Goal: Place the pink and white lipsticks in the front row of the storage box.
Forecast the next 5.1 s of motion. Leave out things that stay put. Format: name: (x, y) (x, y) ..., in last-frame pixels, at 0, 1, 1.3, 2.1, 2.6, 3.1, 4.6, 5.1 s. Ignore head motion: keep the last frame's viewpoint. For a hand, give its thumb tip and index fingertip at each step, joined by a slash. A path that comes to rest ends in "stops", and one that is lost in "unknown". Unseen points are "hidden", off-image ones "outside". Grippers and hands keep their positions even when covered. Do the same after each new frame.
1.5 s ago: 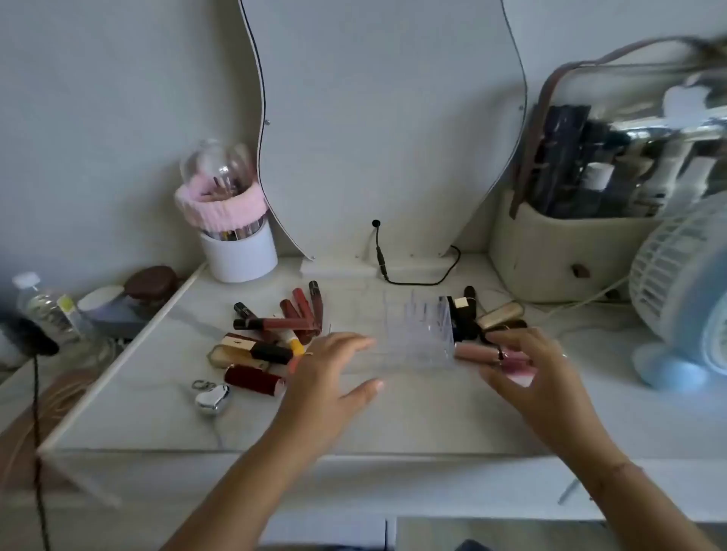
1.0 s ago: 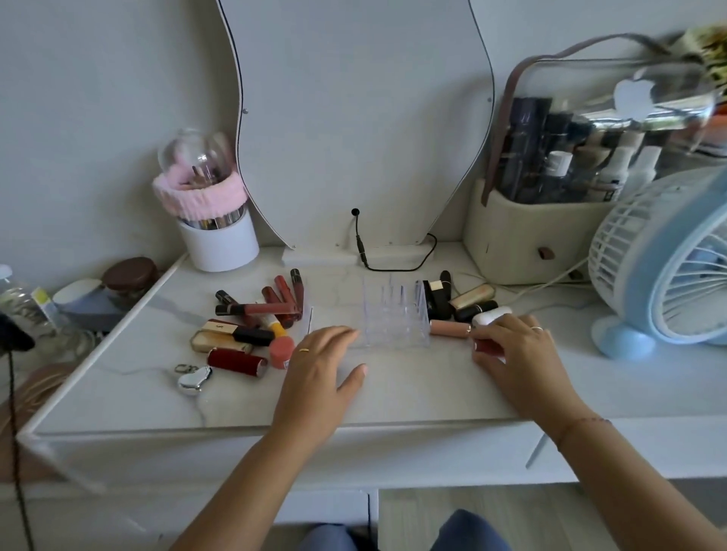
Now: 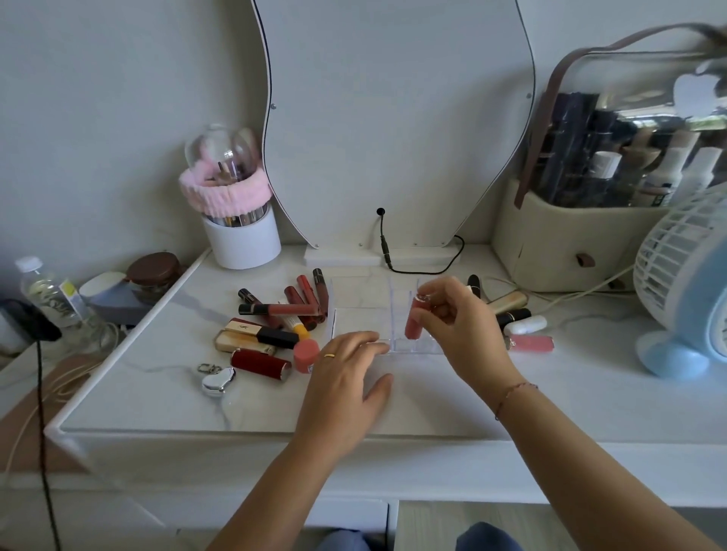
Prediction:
coral pink lipstick: (416, 319) (404, 329) stops
peach pink lipstick: (482, 341) (482, 341) (482, 344) (449, 302) (450, 305) (428, 319) (426, 328) (426, 328)
rose pink lipstick: (530, 343) (530, 343) (530, 343) (530, 343) (530, 343) (530, 343) (523, 332) (449, 326)
left hand: (387, 372)/(388, 343) (385, 371)/(377, 330) stops
right hand: (416, 311)/(419, 299) (476, 346)/(480, 325) (483, 349)/(482, 337) (452, 314)/(446, 285) (444, 314)/(444, 301) (426, 325)/(423, 295) (514, 333)/(522, 325) (449, 317)/(447, 300)

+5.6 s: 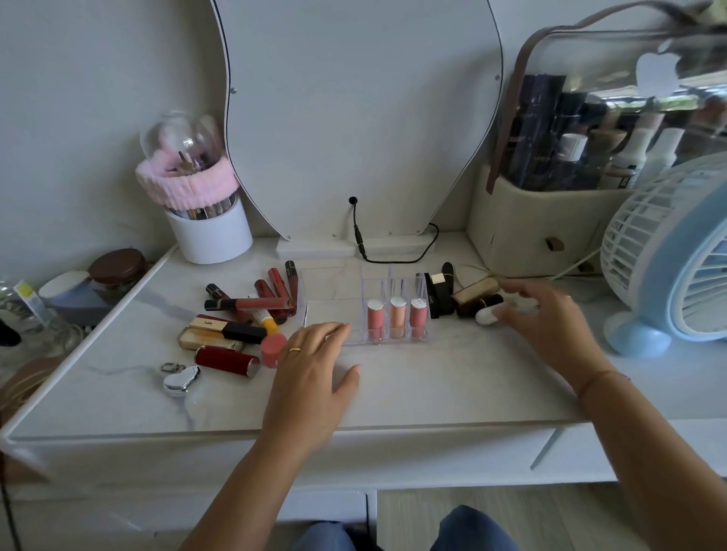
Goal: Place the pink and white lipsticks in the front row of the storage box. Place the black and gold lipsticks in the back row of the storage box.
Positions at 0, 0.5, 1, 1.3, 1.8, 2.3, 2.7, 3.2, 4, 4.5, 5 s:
white bullet lipstick: (500, 311) (489, 306) (419, 278) (417, 285) stops
black bullet lipstick: (479, 304) hidden hidden hidden (479, 304) (475, 321) (423, 249) (394, 281) stops
right hand: (495, 309)/(498, 286) (488, 308)/(489, 291) (420, 265)/(417, 245) (411, 279)/(411, 264) (486, 310)/(484, 291) (470, 329)/(472, 314) (422, 254)/(423, 241) (393, 279)/(392, 269) (443, 297)/(440, 264) (433, 293)/(434, 270) (422, 293)/(416, 278)

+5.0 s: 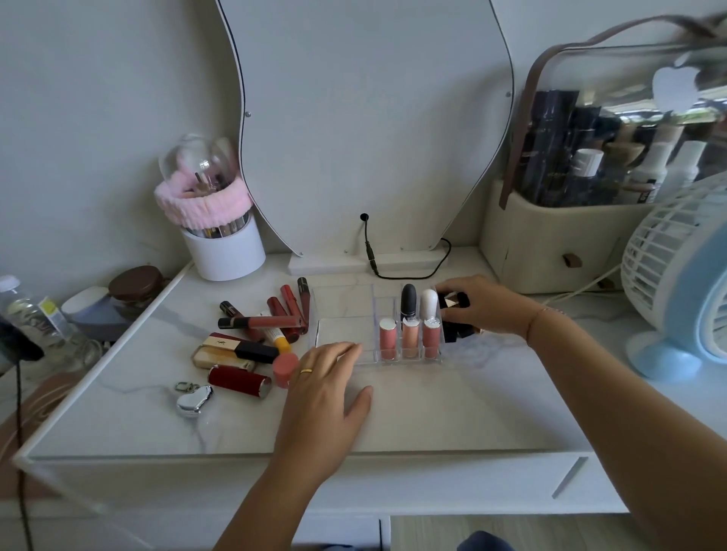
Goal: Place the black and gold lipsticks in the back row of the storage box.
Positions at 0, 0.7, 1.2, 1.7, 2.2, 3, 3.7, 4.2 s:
square black lipstick with gold end: (456, 304) (465, 323) (465, 323) (468, 313) (475, 301) (452, 262) (383, 296) (395, 267)
right hand: (435, 311)/(428, 294) (462, 340)/(448, 299) (465, 342)/(454, 291) (460, 337)/(456, 289) (464, 325)/(471, 283) (451, 255)/(445, 250) (378, 284)/(382, 276) (389, 260)/(399, 256)

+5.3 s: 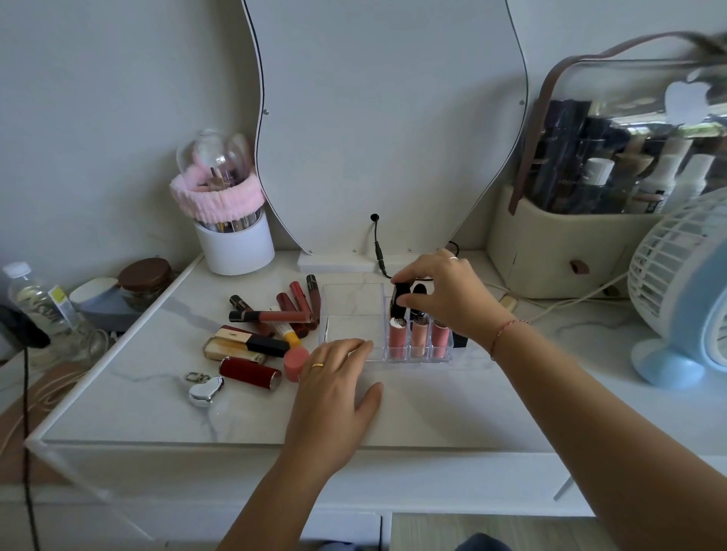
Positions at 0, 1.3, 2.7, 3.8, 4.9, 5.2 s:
slim rectangular black lipstick: (458, 337) (459, 324) (400, 256) (392, 282) stops
black bullet lipstick with silver band: (465, 296) (465, 296) (465, 296) (465, 296) (427, 246) (415, 264)
right hand: (398, 293)/(392, 275) (454, 349)/(436, 302) (402, 247)/(398, 226) (488, 301)/(497, 289) (427, 232)/(426, 222) (414, 253)/(410, 243)

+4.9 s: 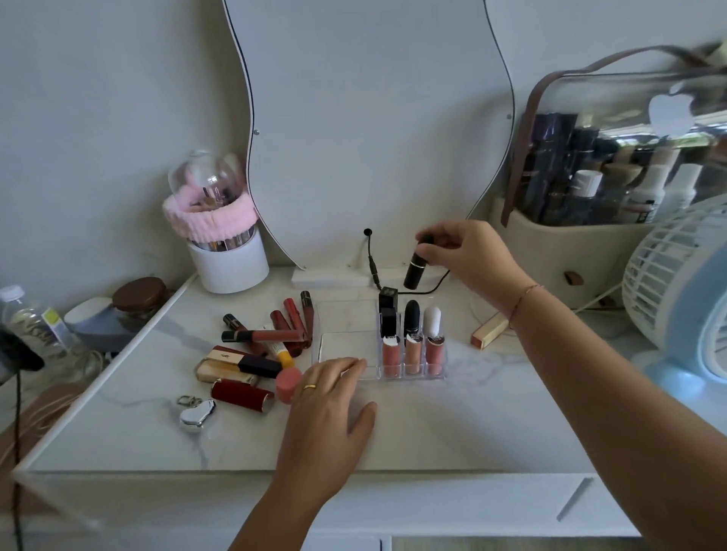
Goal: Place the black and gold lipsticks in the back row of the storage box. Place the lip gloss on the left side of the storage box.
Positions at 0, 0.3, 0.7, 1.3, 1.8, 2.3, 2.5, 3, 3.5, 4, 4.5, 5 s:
black bullet lipstick with silver band: (418, 262) (406, 280) (402, 286) (399, 295) stops
slim gold lipstick: (491, 331) (491, 331) (491, 331) (491, 331) (491, 328) (465, 284) (438, 275) (424, 300) stops
coral lip gloss with black cap: (261, 335) (261, 335) (261, 335) (261, 335) (261, 335) (261, 335) (261, 335) (261, 335) (261, 335) (274, 335) (275, 308) (323, 298)
left hand: (371, 400)/(365, 357) (371, 399)/(365, 356) (370, 399)/(365, 357) (371, 400)/(365, 357) (369, 401)/(364, 360) (371, 401)/(365, 358) (371, 400)/(365, 358) (371, 399)/(365, 356) (276, 332)/(272, 303) (236, 347)/(239, 329) (250, 280)/(253, 267) (326, 274)/(330, 256)
right hand: (418, 248)/(417, 237) (405, 269)/(402, 258) (401, 272)/(396, 263) (437, 271)/(445, 273) (473, 329)/(496, 309) (461, 275)/(464, 247) (441, 261)/(437, 235) (420, 289)/(410, 282) (434, 350)/(449, 309) (429, 372)/(428, 335) stops

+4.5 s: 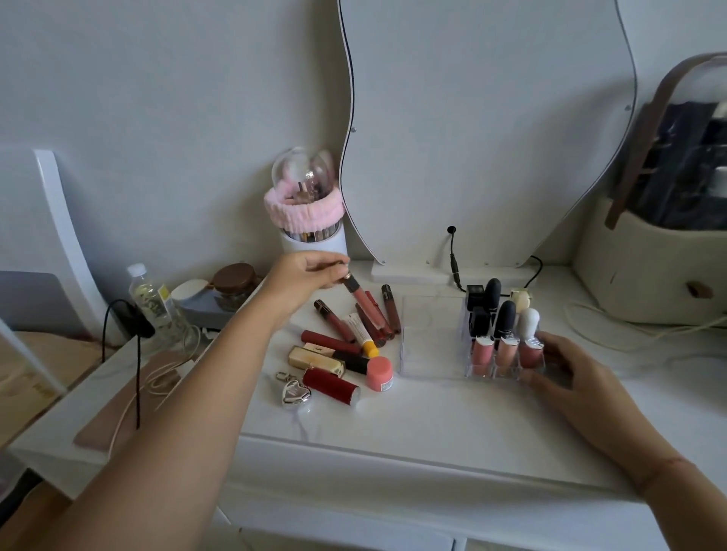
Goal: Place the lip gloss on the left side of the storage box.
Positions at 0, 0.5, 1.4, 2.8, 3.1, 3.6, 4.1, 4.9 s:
coral lip gloss with black cap: (363, 299) (410, 293) (407, 299) stops
coral lip gloss with black cap: (334, 320) (334, 320) (334, 320) (429, 282) (423, 297) stops
left hand: (344, 270)/(349, 258) (418, 268)/(422, 251) (336, 284)/(326, 283) (438, 260)/(436, 244) (434, 274)/(432, 260) (373, 287)/(357, 296) (377, 294)/(364, 300) (373, 284)/(362, 287)

